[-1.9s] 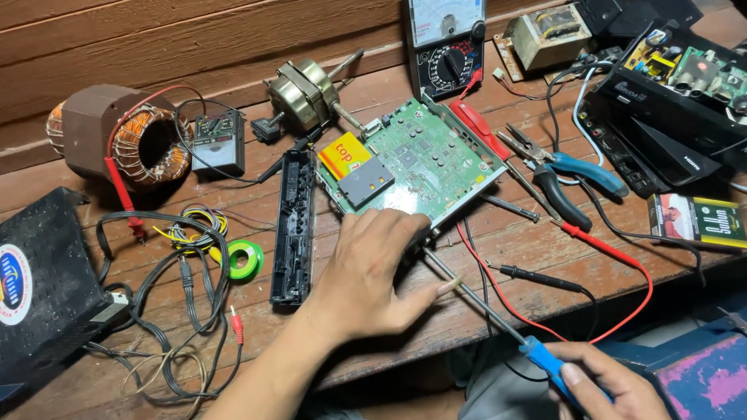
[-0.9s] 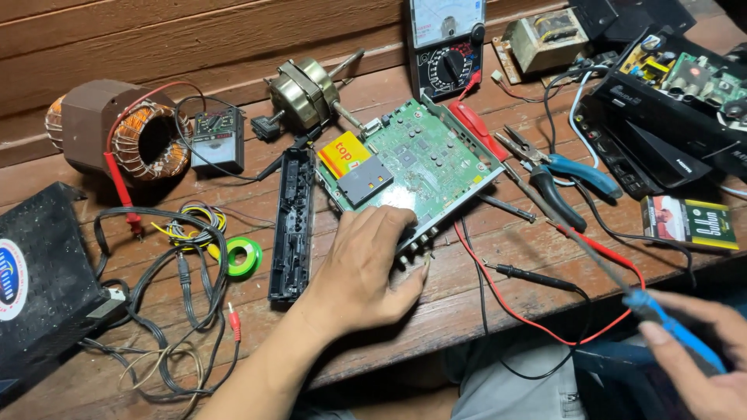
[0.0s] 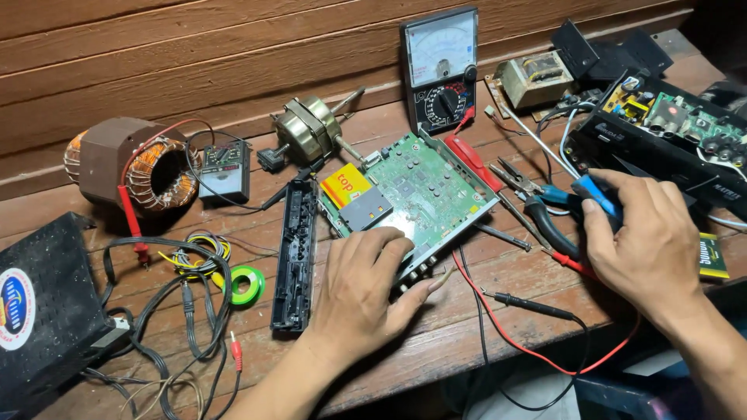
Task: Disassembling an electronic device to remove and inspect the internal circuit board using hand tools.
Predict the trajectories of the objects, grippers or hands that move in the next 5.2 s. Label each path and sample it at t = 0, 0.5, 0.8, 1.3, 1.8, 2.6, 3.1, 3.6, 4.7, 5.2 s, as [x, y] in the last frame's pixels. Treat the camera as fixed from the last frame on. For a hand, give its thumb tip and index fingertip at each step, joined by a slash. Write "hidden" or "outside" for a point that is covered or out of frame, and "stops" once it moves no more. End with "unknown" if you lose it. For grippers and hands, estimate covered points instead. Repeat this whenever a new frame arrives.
green circuit board in metal chassis with yellow card: [409, 201] [410, 199] [409, 204] [415, 214] [412, 174] [350, 148] [364, 164] [376, 181] [382, 178] [382, 177]
blue-handled screwdriver: [577, 180] [531, 161] stops
left hand: [435, 284]/[409, 248] [414, 259]/[400, 245] [368, 237]/[369, 220] [337, 225]/[326, 202] [345, 252]/[343, 223] [342, 249]/[349, 277] [324, 203]/[306, 197] [316, 201]/[309, 213] [298, 117]/[300, 150] [304, 114]/[300, 159]
right hand: [587, 204]/[593, 175] [545, 182]/[548, 158] [463, 244]/[459, 203] [485, 237]/[470, 238] [488, 197]/[479, 194] [426, 149]/[408, 117] [448, 161]/[435, 102] [448, 148]/[422, 141] [460, 148]/[439, 134] [465, 149]/[439, 130]

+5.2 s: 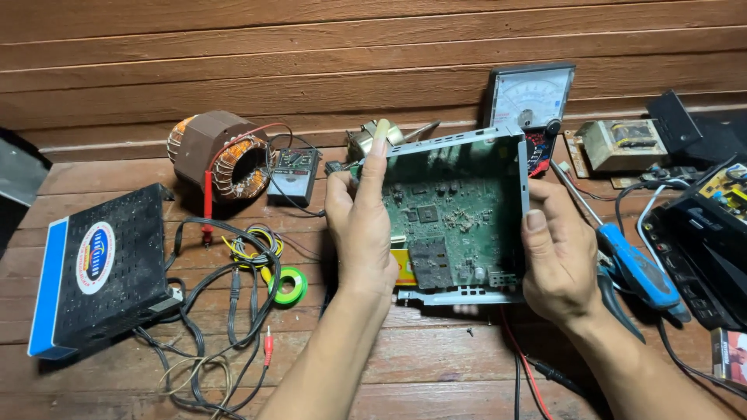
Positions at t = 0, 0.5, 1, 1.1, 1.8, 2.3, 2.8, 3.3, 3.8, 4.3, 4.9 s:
green circuit board in metal chassis with yellow card: [444, 218] [456, 208] [505, 176] [494, 180] [485, 186] [489, 203] [489, 206] [485, 202] [483, 191] [471, 177] [454, 166]
left hand: [383, 145]/[368, 184] [398, 157]/[375, 169] [442, 194]/[408, 180] [427, 193]/[402, 184] [410, 179]/[387, 177] [387, 158]/[404, 168] [391, 161]/[412, 174] [385, 158]/[403, 171] [390, 163]/[398, 176] [394, 161]/[385, 170] [385, 158]/[365, 161]
right hand: [537, 209]/[510, 183] [551, 190]/[519, 179] [596, 180]/[561, 185] [588, 181]/[556, 188] [558, 185]/[540, 193] [572, 195]/[551, 150] [552, 231]/[551, 156] [506, 295]/[544, 196] [520, 255]/[545, 187] [533, 232]/[522, 172] [522, 224]/[504, 166]

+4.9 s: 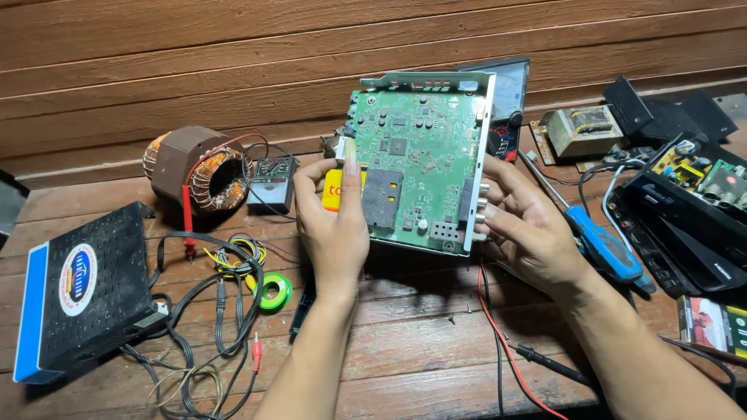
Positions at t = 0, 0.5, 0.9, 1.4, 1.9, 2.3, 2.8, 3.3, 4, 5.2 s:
green circuit board in metal chassis with yellow card: [418, 161] [422, 160] [436, 165] [446, 159] [444, 157] [437, 155] [428, 151] [402, 159] [399, 162] [416, 179]
left hand: [351, 158]/[334, 163] [354, 157]/[339, 164] [354, 162]/[374, 177] [374, 169]/[391, 186] [379, 169]/[383, 176] [362, 172]/[344, 164] [377, 202]/[368, 174] [336, 191]/[340, 162] [322, 190]/[366, 154] [318, 190]/[369, 159]
right hand: [485, 211]/[467, 158] [488, 212]/[471, 154] [494, 242]/[486, 158] [489, 252]/[484, 154] [505, 239]/[489, 150] [484, 202]/[480, 164] [450, 229]/[470, 169] [478, 235]/[485, 201] [579, 240]/[594, 216] [557, 259]/[571, 238]

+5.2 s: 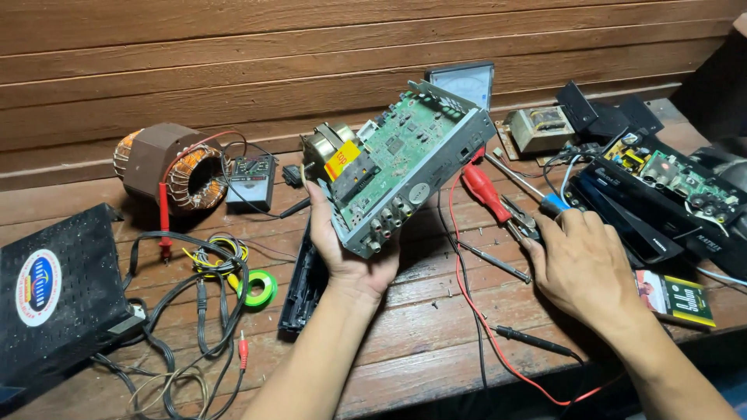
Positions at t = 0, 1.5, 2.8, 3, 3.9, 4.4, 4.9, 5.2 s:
green circuit board in metal chassis with yellow card: [403, 169] [405, 157] [426, 160] [433, 160] [441, 162] [458, 184] [393, 161] [401, 167]
needle-nose pliers with teal and black handles: [532, 237] [468, 305] [442, 288] [442, 288] [450, 291] [493, 272] [490, 271] [496, 262]
left hand: [310, 181]/[356, 152] [327, 183]/[361, 154] [380, 192]/[420, 188] [385, 196]/[409, 189] [397, 196]/[418, 183] [412, 207]/[428, 196] [373, 187]/[369, 182] [381, 188]/[370, 174]
right hand: [528, 242]/[539, 223] [472, 319]/[455, 327] [453, 291]/[427, 301] [451, 293]/[425, 303] [454, 296]/[444, 313] [490, 283]/[503, 294] [492, 280]/[494, 295] [499, 270]/[519, 284]

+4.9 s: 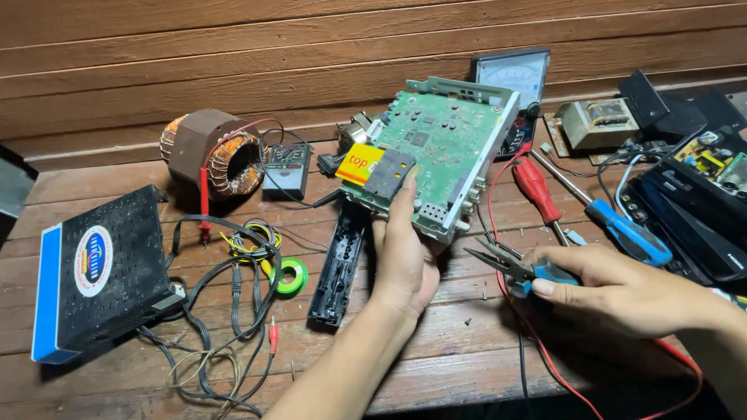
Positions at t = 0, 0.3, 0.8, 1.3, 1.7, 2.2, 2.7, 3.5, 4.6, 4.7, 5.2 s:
green circuit board in metal chassis with yellow card: [434, 155] [442, 162] [447, 159] [440, 160] [423, 159] [415, 155] [404, 150] [380, 154] [393, 150] stops
needle-nose pliers with teal and black handles: [532, 278] [540, 269] [542, 266] [544, 260] [539, 260] [531, 290] [514, 278] [550, 273] stops
left hand: [412, 182]/[407, 176] [420, 183]/[408, 168] [428, 185]/[420, 168] [428, 187]/[411, 165] [414, 178]/[392, 161] [408, 178]/[384, 158] [395, 181]/[381, 162] [392, 158]/[371, 170] [398, 161]/[378, 167] stops
right hand: [534, 287]/[535, 304] [542, 277]/[564, 294] [541, 274]/[558, 294] [533, 281]/[551, 266] [540, 262]/[532, 201] [518, 310]/[511, 246] [497, 255]/[498, 227] [455, 201]/[451, 204] [468, 201]/[464, 221] [468, 201]/[464, 224] [465, 209]/[460, 221]

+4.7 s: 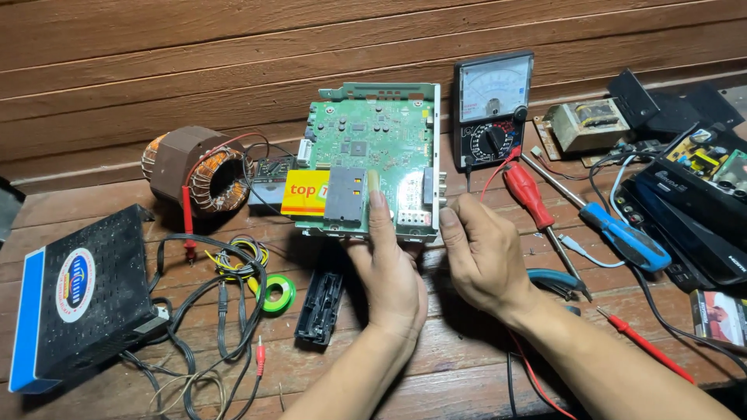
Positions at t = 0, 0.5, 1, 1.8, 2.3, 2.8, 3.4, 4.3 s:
right hand: [452, 211]/[450, 234] [450, 219]/[446, 231] [448, 223]/[446, 235] [444, 227]/[439, 235] [451, 220]/[445, 240] [449, 219]/[447, 241] [446, 224]/[445, 238] [457, 221]/[455, 240]

